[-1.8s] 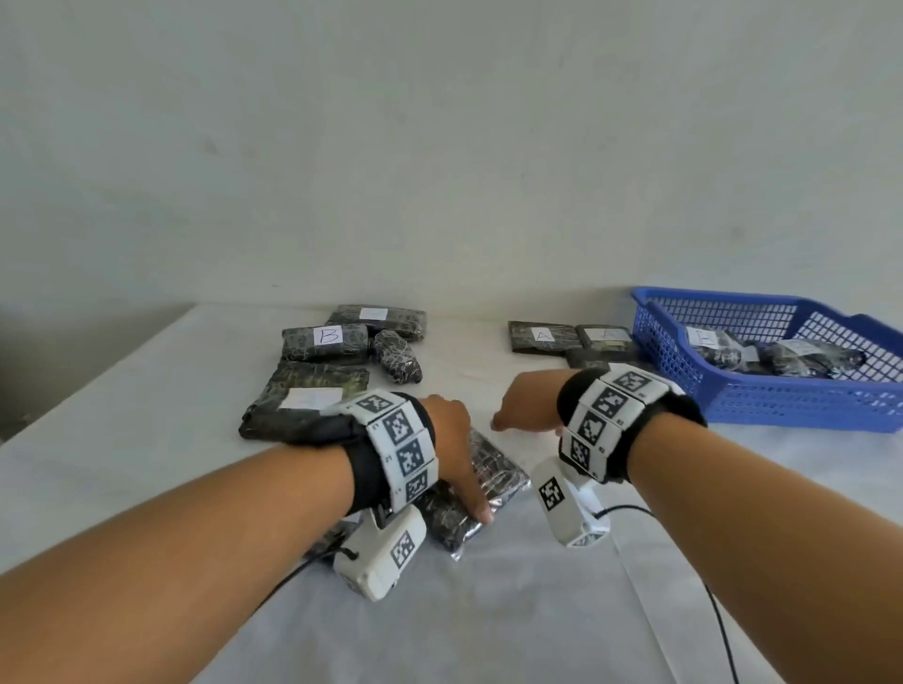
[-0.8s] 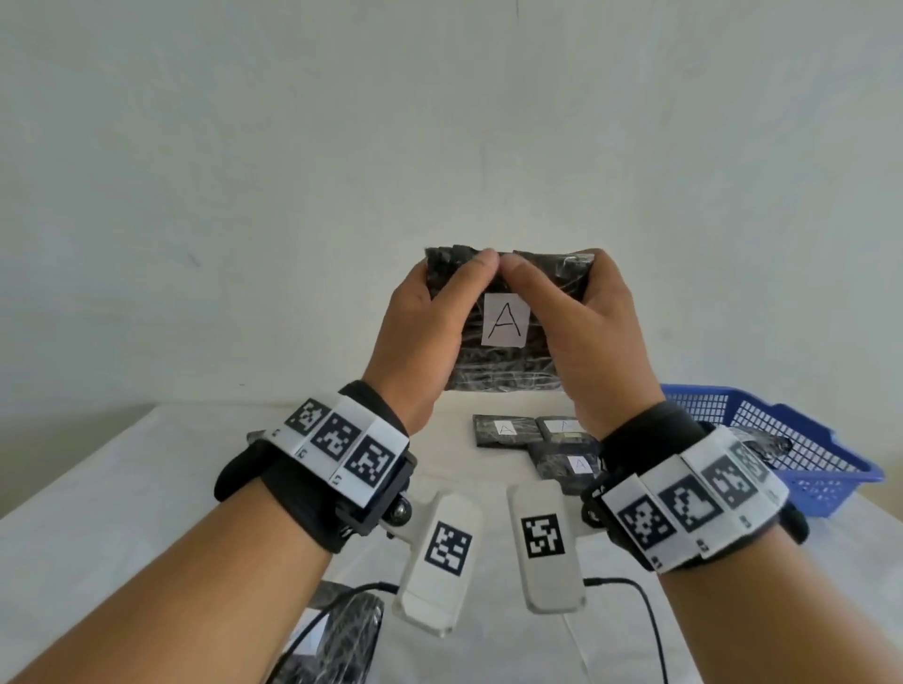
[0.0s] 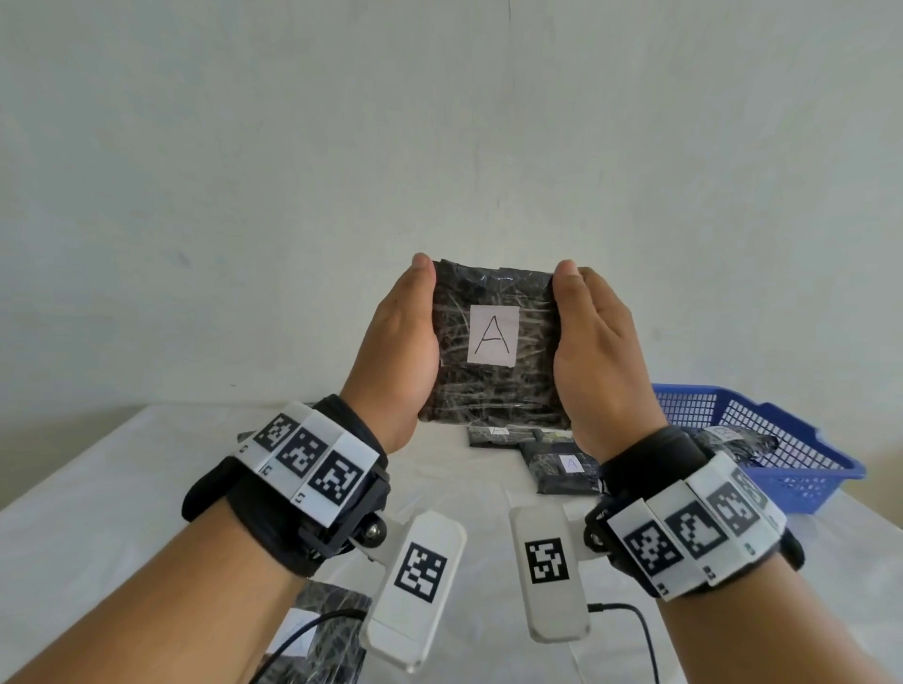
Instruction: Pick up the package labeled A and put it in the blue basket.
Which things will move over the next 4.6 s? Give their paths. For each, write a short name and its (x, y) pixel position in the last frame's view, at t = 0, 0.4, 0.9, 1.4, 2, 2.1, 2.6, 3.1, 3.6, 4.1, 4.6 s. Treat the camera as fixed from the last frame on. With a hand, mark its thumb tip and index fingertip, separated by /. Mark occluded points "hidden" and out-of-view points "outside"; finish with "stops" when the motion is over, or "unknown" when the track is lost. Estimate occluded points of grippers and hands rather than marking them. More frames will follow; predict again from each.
dark wrapped package with black A label: (495, 343) (504, 343) (512, 338) (502, 308) (504, 303) (504, 297) (504, 298) (502, 286) (498, 292) stops
left hand: (431, 239)/(457, 262) (468, 260)/(478, 287) (491, 295)/(487, 286) (466, 271)/(474, 257) (468, 267)/(420, 203) (466, 273)/(412, 198) (461, 285)/(420, 215) (479, 300)/(408, 208) (455, 313)/(411, 212) (450, 309)/(415, 233) (467, 317)/(410, 231)
right hand: (566, 256)/(555, 319) (534, 262)/(562, 320) (515, 260)/(561, 316) (529, 241)/(532, 270) (511, 245)/(577, 254) (506, 245)/(577, 251) (583, 254)/(575, 240) (517, 261)/(567, 228) (513, 296)/(573, 232) (550, 308)/(556, 263) (502, 310)/(527, 263)

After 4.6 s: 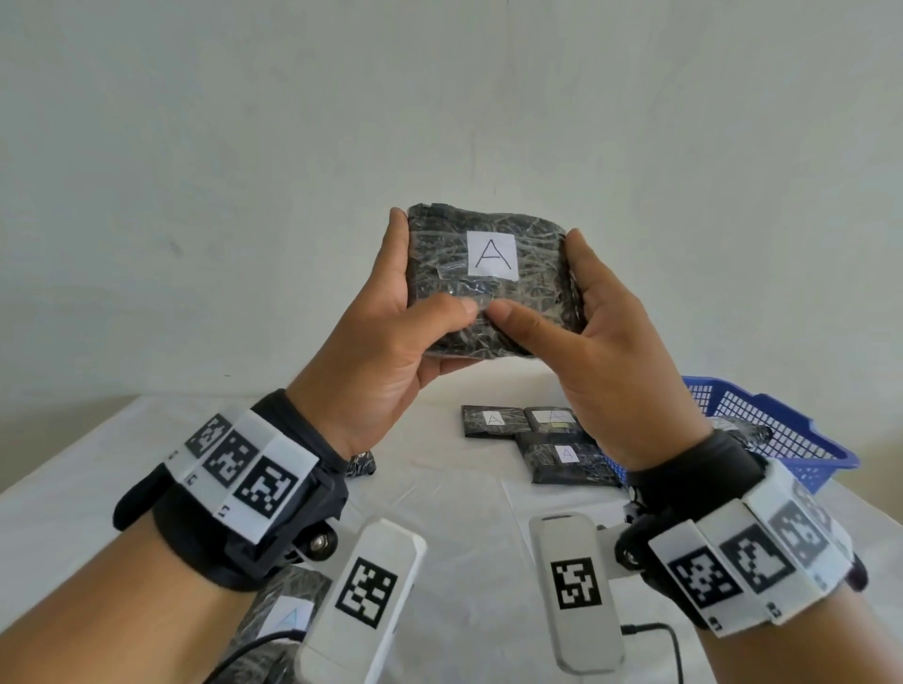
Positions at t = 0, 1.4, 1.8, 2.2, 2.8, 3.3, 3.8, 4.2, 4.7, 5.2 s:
dark wrapped package with black A label: (492, 281) (509, 318) (507, 321) (504, 321) (500, 331) (507, 333) (498, 359) (505, 365) (495, 366) (500, 345)
left hand: (462, 303)/(404, 215) (486, 260)/(479, 297) (500, 274)/(485, 293) (480, 239)/(478, 295) (462, 232)/(494, 290) (488, 266)/(493, 300) (463, 274)/(477, 316) (482, 292)/(488, 315) (454, 301)/(486, 315) (462, 288)/(470, 308)
right hand: (497, 295)/(523, 249) (542, 255)/(542, 321) (527, 283)/(526, 310) (557, 269)/(550, 308) (553, 271)/(529, 326) (513, 280)/(514, 300) (546, 265)/(521, 322) (507, 290)/(504, 321) (532, 281)/(521, 340) (550, 279)/(561, 299)

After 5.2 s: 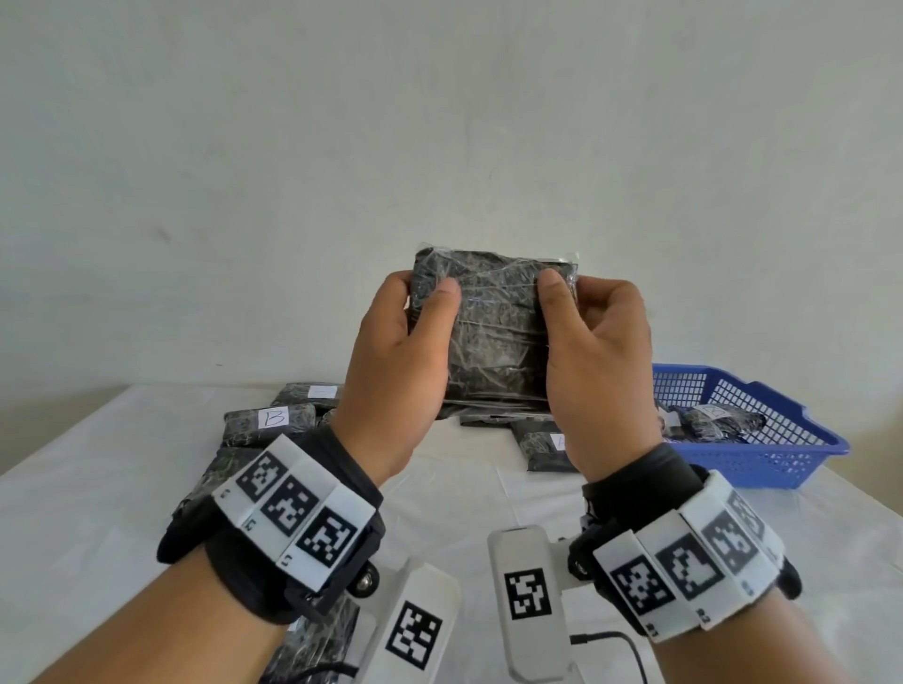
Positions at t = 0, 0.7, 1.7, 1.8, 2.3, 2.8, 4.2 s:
dark wrapped package with black A label: (495, 330) (481, 330) (493, 301) (490, 296) (482, 309) (475, 309) (492, 331)
left hand: (456, 272)/(464, 292) (455, 296)/(438, 274) (475, 296)/(424, 224) (460, 300)/(417, 229) (435, 313)/(417, 254) (442, 316)/(428, 265) (439, 279)/(469, 313)
right hand: (546, 263)/(557, 284) (498, 282)/(539, 277) (497, 289)/(550, 252) (495, 290)/(543, 249) (532, 299)/(531, 270) (481, 331)/(542, 255) (519, 290)/(533, 324)

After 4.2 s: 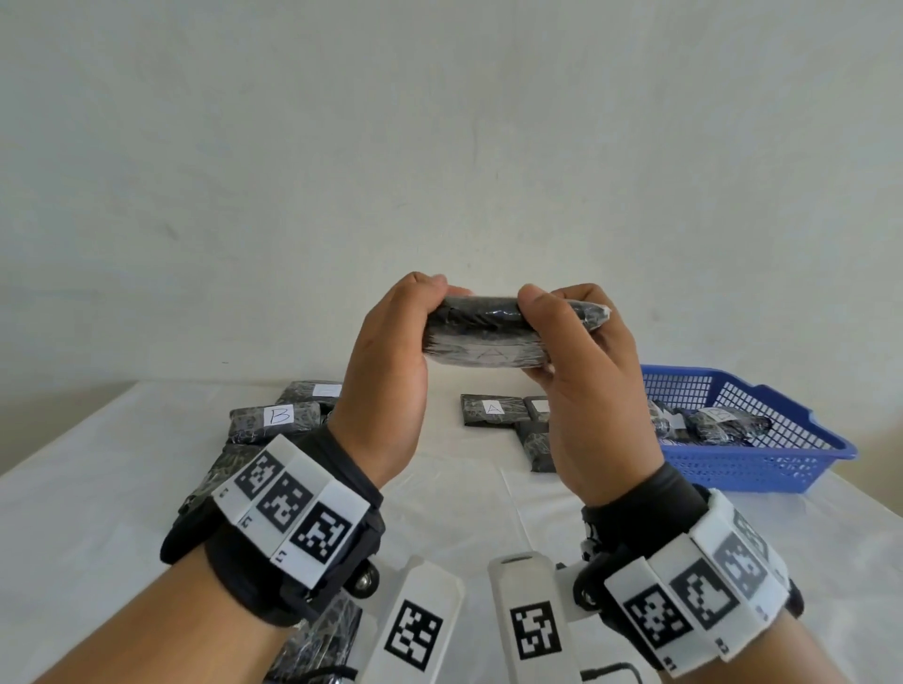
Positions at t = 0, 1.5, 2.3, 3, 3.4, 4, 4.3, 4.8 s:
dark wrapped package with black A label: (501, 330) (488, 335) (482, 336) (488, 345) (492, 347) (485, 336) (484, 330) (494, 336)
left hand: (449, 278)/(478, 313) (437, 285)/(464, 324) (431, 282)/(469, 325) (470, 342)/(450, 261) (470, 364)/(469, 328) (473, 295)/(461, 315) (451, 300)/(458, 310) (461, 320)/(480, 339)
right hand: (528, 290)/(541, 324) (500, 322)/(512, 311) (545, 296)/(524, 330) (520, 390)/(532, 326) (517, 367)/(509, 340) (495, 293)/(508, 320) (528, 303)/(529, 323) (520, 393)/(511, 346)

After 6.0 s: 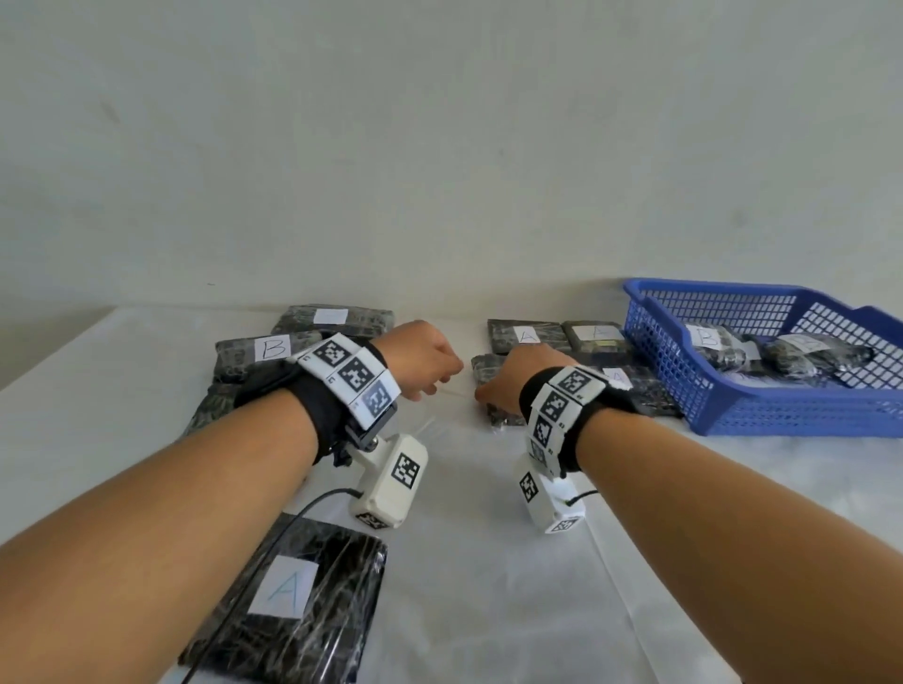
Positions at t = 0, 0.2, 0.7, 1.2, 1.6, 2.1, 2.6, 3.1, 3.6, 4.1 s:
dark wrapped package with black A label: (505, 386) (498, 386) (526, 393) stops
dark wrapped package with blue A label: (289, 599) (289, 599) (286, 621) (425, 467) (511, 305) (504, 293) (521, 298) (520, 289) (526, 286) (530, 292)
left hand: (456, 361)/(452, 372) (413, 359)/(398, 360) (308, 583)/(323, 500) (396, 438)/(396, 425) (470, 255)/(491, 276) (467, 200)/(483, 247) (502, 219)/(506, 250) (472, 186)/(495, 222) (463, 198)/(497, 221) (493, 213)/(490, 257)
right hand: (480, 389)/(514, 388) (465, 390)/(502, 378) (300, 643)/(366, 547) (467, 447)/(462, 426) (542, 280)/(537, 270) (538, 219)/(547, 268) (532, 220)/(552, 263) (585, 198)/(576, 267) (607, 192)/(570, 267) (560, 203)/(589, 280)

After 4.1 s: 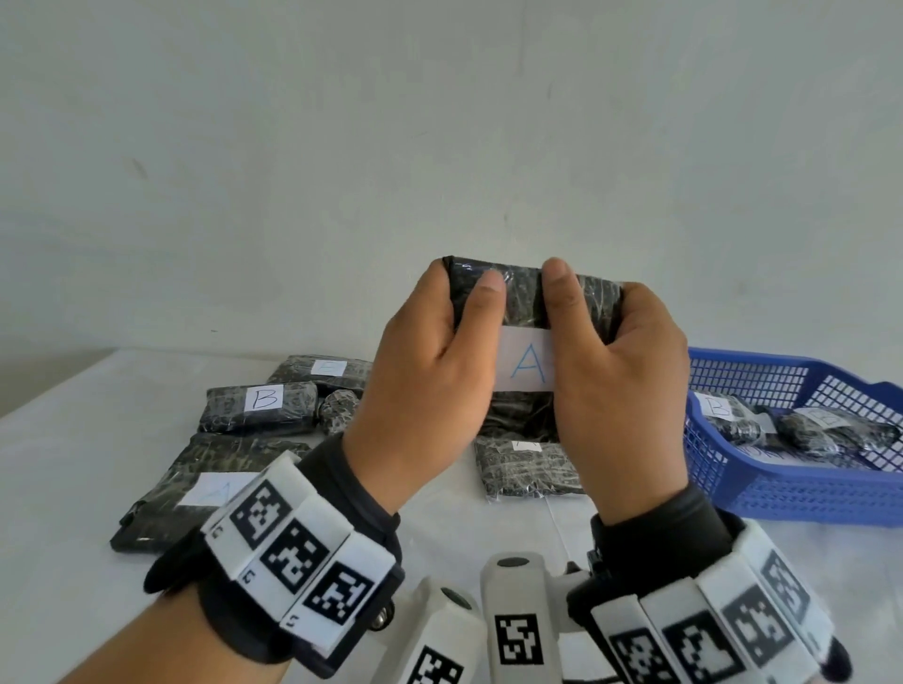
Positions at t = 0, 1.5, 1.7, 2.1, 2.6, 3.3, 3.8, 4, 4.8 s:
dark wrapped package with blue A label: (528, 348) (529, 306) (530, 304) (522, 291) (511, 295) (514, 295) (530, 324) (531, 326) (535, 317)
left hand: (491, 268)/(488, 312) (508, 277)/(444, 198) (515, 280)/(443, 190) (473, 275)/(446, 198) (480, 291)/(474, 225) (480, 303)/(510, 273) (496, 258)/(519, 302) (506, 253)/(502, 316) (476, 247)/(506, 293)
right hand: (560, 260)/(591, 339) (553, 270)/(615, 227) (539, 276)/(618, 221) (581, 270)/(615, 224) (570, 285)/(587, 236) (532, 339)/(579, 230) (571, 284)/(536, 329) (553, 286)/(541, 321) (617, 268)/(566, 296)

